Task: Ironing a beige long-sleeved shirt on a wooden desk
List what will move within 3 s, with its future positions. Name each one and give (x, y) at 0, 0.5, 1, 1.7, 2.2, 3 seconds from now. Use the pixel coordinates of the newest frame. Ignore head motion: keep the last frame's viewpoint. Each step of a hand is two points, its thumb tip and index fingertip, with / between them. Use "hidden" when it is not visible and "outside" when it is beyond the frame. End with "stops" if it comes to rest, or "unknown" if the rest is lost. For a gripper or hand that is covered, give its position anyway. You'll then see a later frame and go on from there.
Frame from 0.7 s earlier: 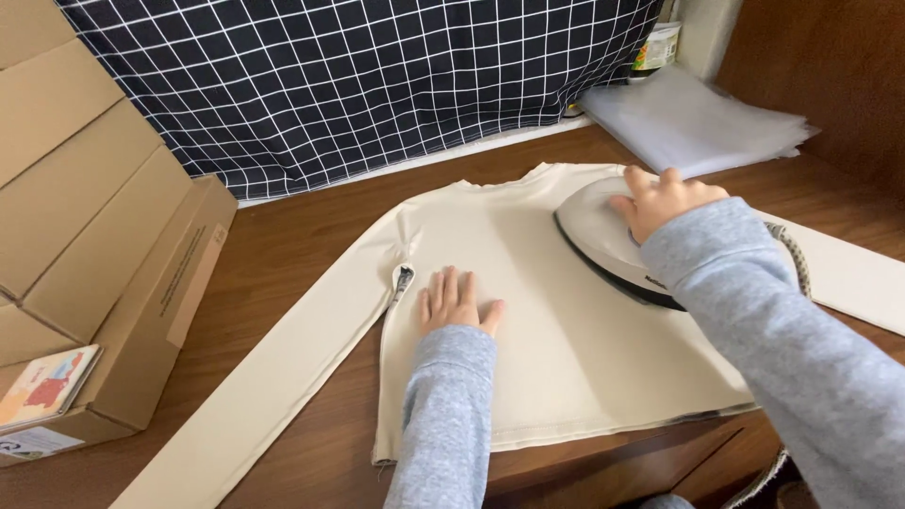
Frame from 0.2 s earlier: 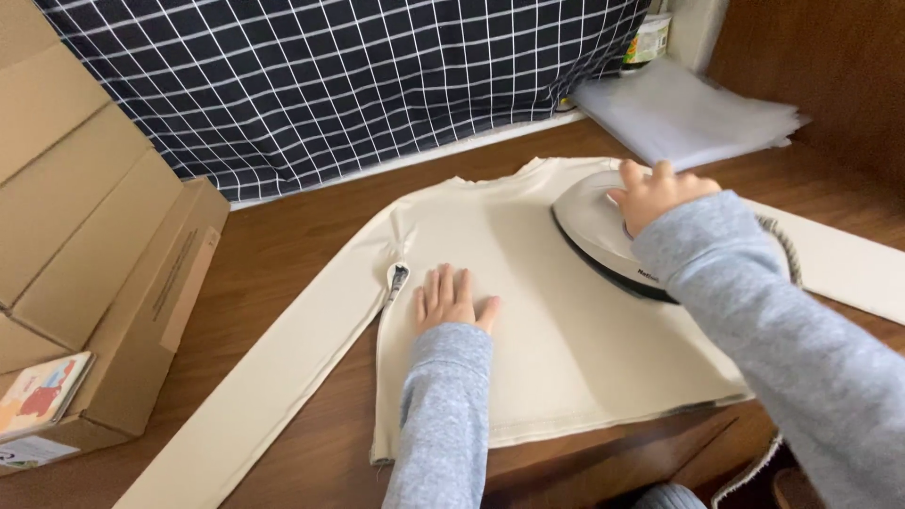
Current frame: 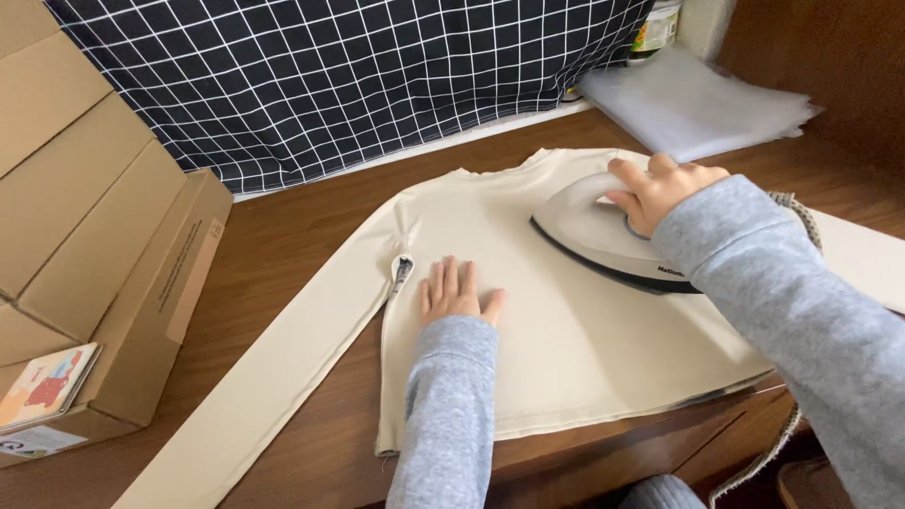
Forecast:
white electric iron: (631, 232) (629, 232) (628, 229) (654, 232) (662, 242) (655, 235)
right hand: (617, 197)/(613, 163) (613, 199)/(619, 165) (602, 192)/(621, 164) (634, 185)/(651, 158) (643, 193)/(668, 171) (626, 192)/(647, 175)

